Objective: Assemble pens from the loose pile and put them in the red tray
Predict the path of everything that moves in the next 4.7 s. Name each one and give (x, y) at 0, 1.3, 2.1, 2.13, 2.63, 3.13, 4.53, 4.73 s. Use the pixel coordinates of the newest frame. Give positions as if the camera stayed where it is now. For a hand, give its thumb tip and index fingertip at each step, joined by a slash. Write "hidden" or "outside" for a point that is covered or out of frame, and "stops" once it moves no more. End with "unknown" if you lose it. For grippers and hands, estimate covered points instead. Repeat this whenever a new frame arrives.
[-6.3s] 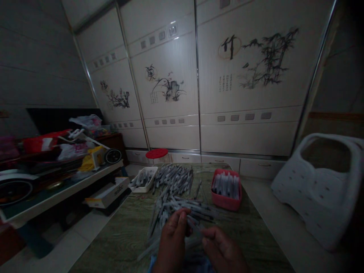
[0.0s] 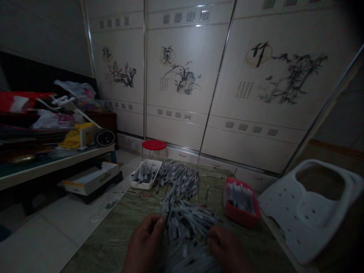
translucent pen barrel: hidden (169, 225) (165, 221) (164, 221) (163, 223) (168, 230) (177, 238) (170, 230)
left hand: (164, 218)/(165, 227) (158, 217)/(161, 224) (151, 215)/(153, 222) (151, 215)/(153, 221) (149, 214)/(152, 219) (156, 217)/(158, 218) (176, 226)/(178, 233) (168, 224)/(167, 230)
right hand: (212, 242)/(210, 245) (205, 236)/(203, 238) (201, 238)/(199, 239) (202, 238)/(199, 239) (214, 251)/(213, 256) (214, 252)/(212, 257) (192, 253)/(190, 248) (202, 235)/(200, 234)

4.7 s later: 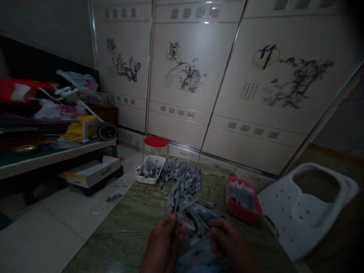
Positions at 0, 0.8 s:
right hand: (210, 227)/(208, 227) (201, 231)/(200, 233)

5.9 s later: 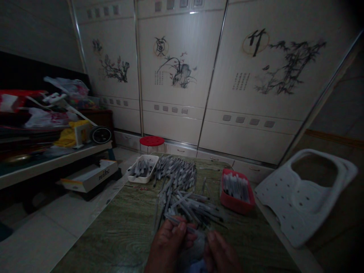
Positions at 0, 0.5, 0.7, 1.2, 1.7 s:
translucent grey pen: (188, 228) (189, 228) (190, 229) (200, 220) (222, 222)
left hand: (185, 222)/(184, 223) (188, 223)/(185, 224) (187, 221)/(185, 224) (185, 216)/(185, 214) (183, 232)/(188, 231)

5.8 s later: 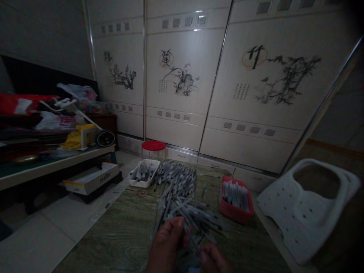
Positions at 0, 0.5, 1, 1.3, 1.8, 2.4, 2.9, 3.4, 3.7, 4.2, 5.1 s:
translucent grey pen: (192, 239) (196, 235) (239, 194) (235, 191) hidden hidden hidden hidden hidden hidden hidden
translucent pen barrel: hidden hidden hidden hidden hidden hidden hidden hidden hidden (173, 226) (164, 219)
left hand: (182, 219)/(186, 224) (186, 219)/(186, 219) (174, 212)/(172, 213) (167, 209)/(167, 211) (159, 206)/(161, 210) (153, 207)/(156, 210) (154, 210)/(157, 212) (154, 211)/(157, 211) (153, 212)/(157, 212) (168, 218)/(170, 220) (162, 210)/(166, 216)

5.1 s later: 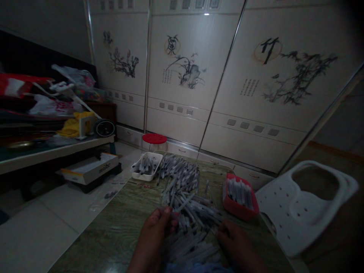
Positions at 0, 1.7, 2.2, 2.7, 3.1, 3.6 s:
left hand: (171, 207)/(174, 212) (186, 229)/(194, 224) (183, 233)/(195, 224) (189, 235)/(199, 226) (190, 237)/(200, 227) (166, 209)/(165, 205)

